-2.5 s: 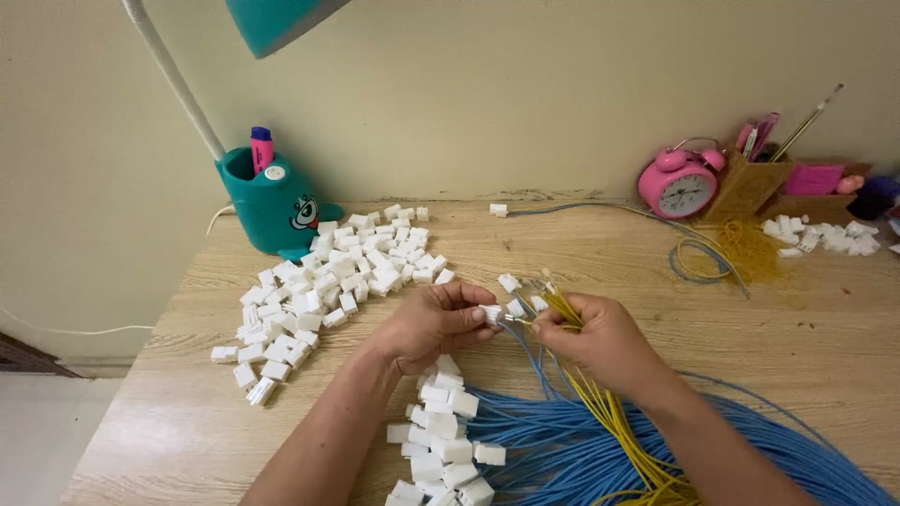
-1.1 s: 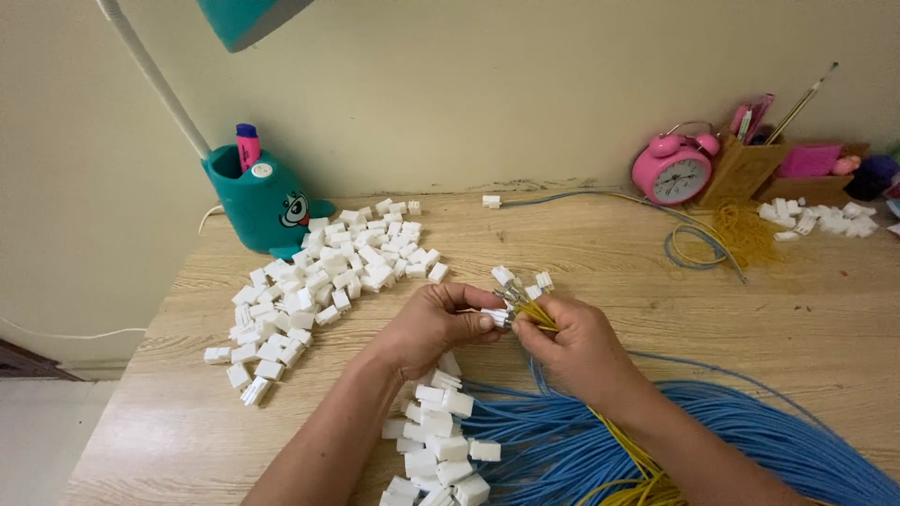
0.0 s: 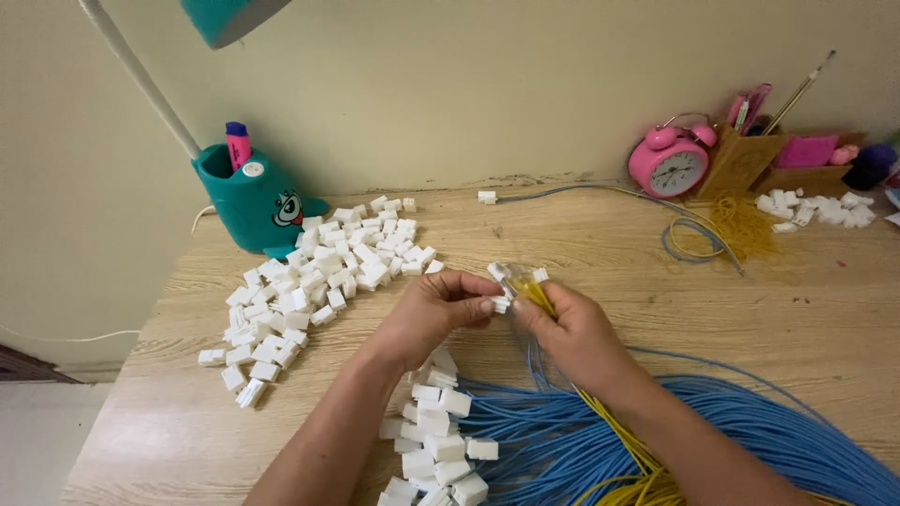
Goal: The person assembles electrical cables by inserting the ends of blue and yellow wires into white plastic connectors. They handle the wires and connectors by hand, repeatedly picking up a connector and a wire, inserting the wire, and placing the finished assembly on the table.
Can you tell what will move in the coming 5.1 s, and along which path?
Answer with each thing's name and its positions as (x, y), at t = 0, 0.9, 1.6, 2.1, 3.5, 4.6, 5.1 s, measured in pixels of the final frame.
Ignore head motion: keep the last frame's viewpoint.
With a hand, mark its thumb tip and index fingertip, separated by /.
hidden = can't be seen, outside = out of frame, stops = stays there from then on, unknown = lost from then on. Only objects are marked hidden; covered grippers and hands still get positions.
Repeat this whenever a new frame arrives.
bunch of yellow wires: (607, 419) (606, 424) (598, 396) (600, 400) (600, 403) (607, 423) (613, 437)
white connector on blue wire: (499, 302) (551, 286) hidden hidden hidden hidden hidden
white connector on blue wire: hidden hidden (463, 314) (472, 299) (480, 289) (489, 295) (495, 301)
left hand: (497, 308)/(499, 291) (464, 355)/(461, 347) (463, 302)/(467, 301) (476, 311)/(479, 289) (476, 296)/(484, 277) (485, 297)/(491, 285) (496, 303)/(497, 288)
right hand: (519, 308)/(527, 325) (503, 318)/(512, 326) (513, 310)/(516, 323) (516, 293)/(518, 317) (520, 297)/(522, 292) (512, 306)/(530, 321) (511, 309)/(538, 326)

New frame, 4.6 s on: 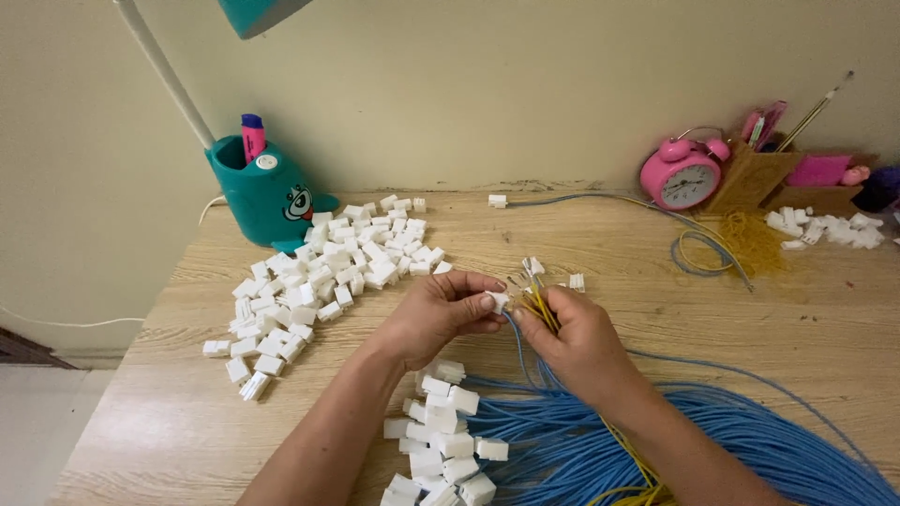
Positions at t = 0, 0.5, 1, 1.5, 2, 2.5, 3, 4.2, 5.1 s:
bunch of yellow wires: (613, 433) (619, 448) (607, 414) (603, 412) (607, 414) (614, 439) (630, 407) (632, 436) (641, 450)
white connector on blue wire: hidden hidden hidden hidden hidden hidden (459, 364) (490, 309) (507, 321)
left hand: (493, 301)/(500, 289) (505, 307)/(507, 292) (490, 301)/(493, 284) (522, 297)/(521, 290) (500, 309)/(502, 305) (476, 367)/(468, 356) (462, 346)/(470, 348) (483, 306)/(499, 298) (503, 316)/(508, 312)
right hand: (522, 311)/(539, 327) (521, 314)/(547, 332) (540, 288)/(544, 316) (509, 312)/(511, 327) (519, 311)/(529, 337) (496, 346)/(498, 363) (574, 287)/(586, 300) (527, 324)/(533, 321) (524, 325)/(535, 334)

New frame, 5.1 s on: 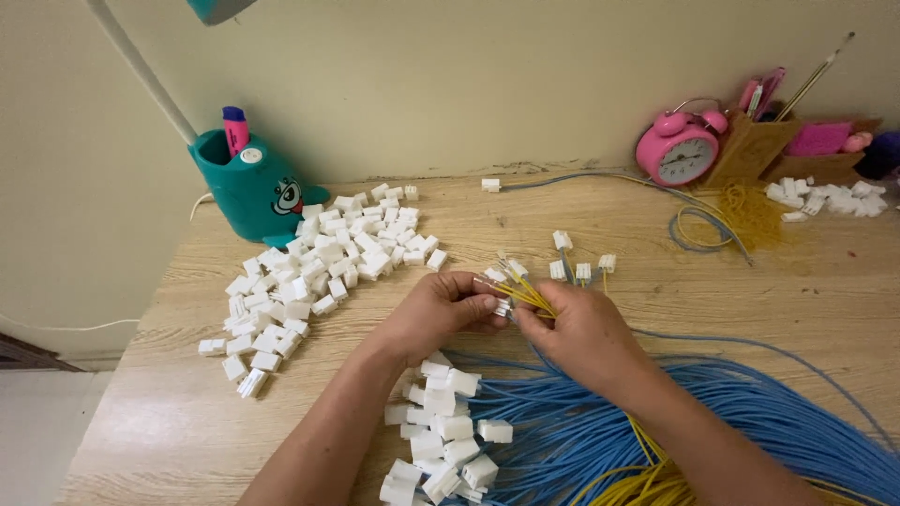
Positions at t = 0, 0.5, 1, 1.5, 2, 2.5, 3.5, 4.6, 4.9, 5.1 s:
bunch of yellow wires: (640, 430) (633, 425) (636, 432) (614, 382) (620, 406) (617, 410) (618, 409) (623, 423) (618, 413) (618, 414)
white connector on blue wire: (502, 306) (502, 299) (505, 304) (493, 276) hidden hidden hidden hidden hidden hidden
white connector on blue wire: hidden hidden hidden hidden (440, 314) (467, 294) (482, 290) (502, 296) stops
left hand: (498, 301)/(503, 297) (497, 293)/(504, 289) (503, 301)/(507, 291) (449, 346)/(438, 336) (445, 328)/(451, 310) (470, 293)/(476, 284) (473, 281)/(487, 277) (495, 288)/(503, 282) stops
right hand: (519, 310)/(531, 318) (520, 307)/(531, 319) (520, 304)/(534, 323) (563, 283)/(581, 287) (530, 286)/(532, 298) (514, 306)/(517, 317) (517, 309)/(522, 310) (519, 312)/(529, 317) stops

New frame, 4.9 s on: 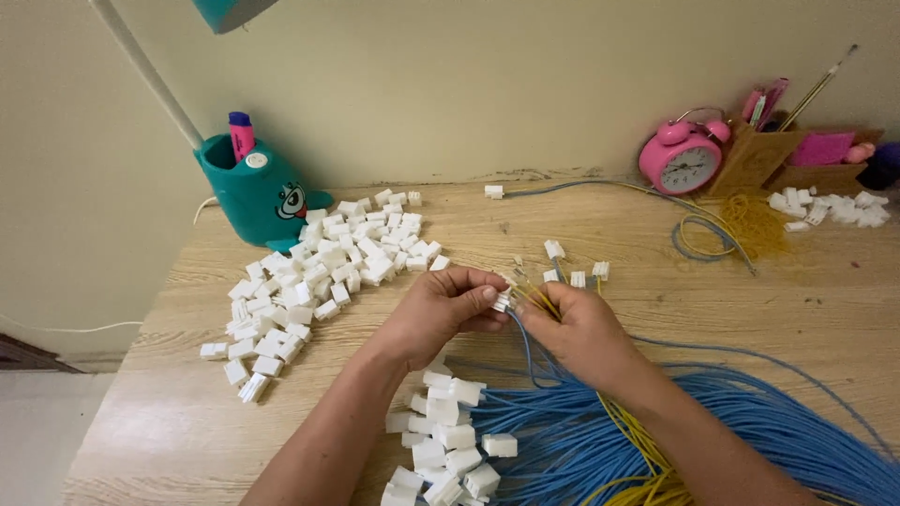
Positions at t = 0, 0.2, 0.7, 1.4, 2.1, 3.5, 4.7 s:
bunch of yellow wires: (622, 422) (621, 423) (622, 402) (623, 438) (622, 416) (611, 410) (620, 412)
white connector on blue wire: hidden hidden hidden hidden (461, 321) (479, 309) (483, 291)
left hand: (494, 292)/(502, 287) (496, 292)/(504, 288) (493, 305)/(491, 272) (489, 348)/(489, 340) (500, 292)/(497, 286) (491, 297)/(494, 297) (487, 294)/(489, 269)
right hand: (525, 314)/(526, 325) (522, 312)/(527, 328) (546, 287)/(561, 295) (517, 304)/(506, 327) (519, 301)/(523, 332) (523, 294)/(525, 314) (528, 307)/(531, 313)

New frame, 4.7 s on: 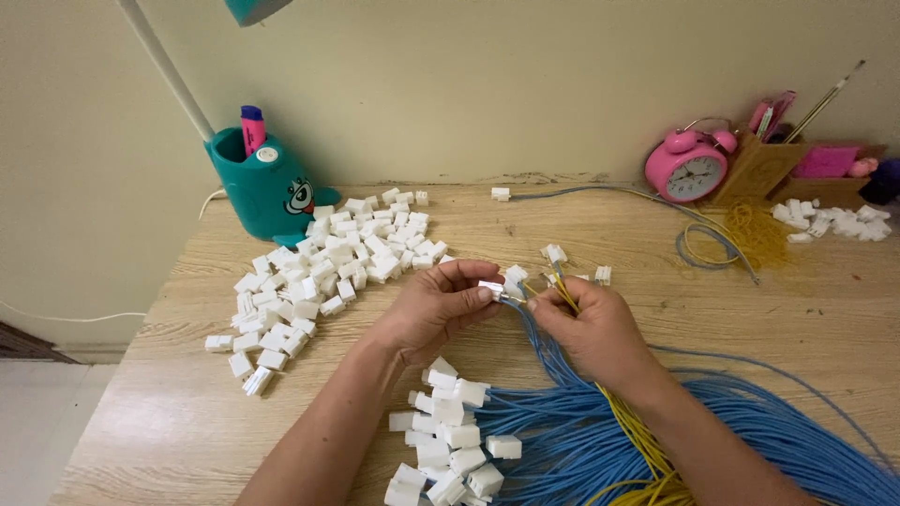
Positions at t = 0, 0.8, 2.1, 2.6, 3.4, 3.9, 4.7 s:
bunch of yellow wires: (623, 415) (625, 417) (626, 421) (626, 428) (619, 400) (597, 420) (613, 411)
white connector on blue wire: (491, 291) (494, 294) (500, 300) (506, 302) (501, 290) (501, 290) hidden
white connector on blue wire: hidden hidden hidden hidden (470, 393) (479, 368) (493, 310)
left hand: (494, 294)/(497, 270) (496, 300)/(499, 281) (500, 305)/(504, 290) (508, 308)/(511, 292) (504, 379)/(484, 375) (485, 386)/(498, 367) (486, 303)/(500, 297)
right hand: (534, 309)/(536, 314) (535, 311)/(538, 313) (531, 311)/(533, 316) (533, 311)/(532, 316) (565, 284)/(540, 281) (514, 322)/(509, 331) (532, 317)/(534, 330)

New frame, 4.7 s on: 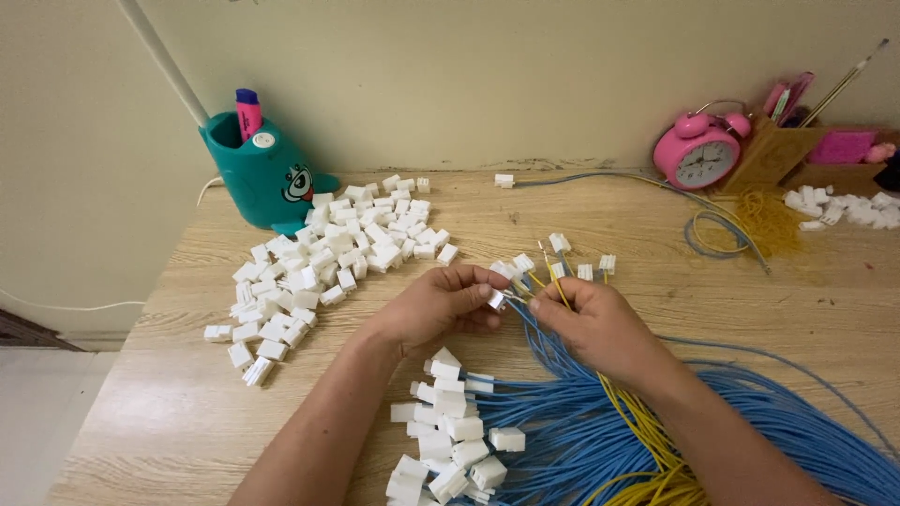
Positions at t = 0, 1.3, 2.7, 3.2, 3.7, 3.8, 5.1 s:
bunch of yellow wires: (619, 402) (626, 412) (618, 411) (625, 409) (629, 374) (638, 379) (607, 411)
white connector on blue wire: hidden hidden hidden hidden (480, 384) (480, 384) (497, 297)
left hand: (490, 292)/(504, 286) (498, 291)/(502, 276) (506, 304)/(506, 286) (511, 308)/(511, 282) (489, 389)/(486, 364) (488, 391)/(486, 367) (493, 296)/(506, 286)
right hand: (537, 307)/(539, 319) (534, 314)/(537, 317) (529, 313)/(533, 320) (535, 304)/(544, 321) (589, 275)/(607, 280) (588, 263)/(599, 270) (536, 313)/(531, 321)

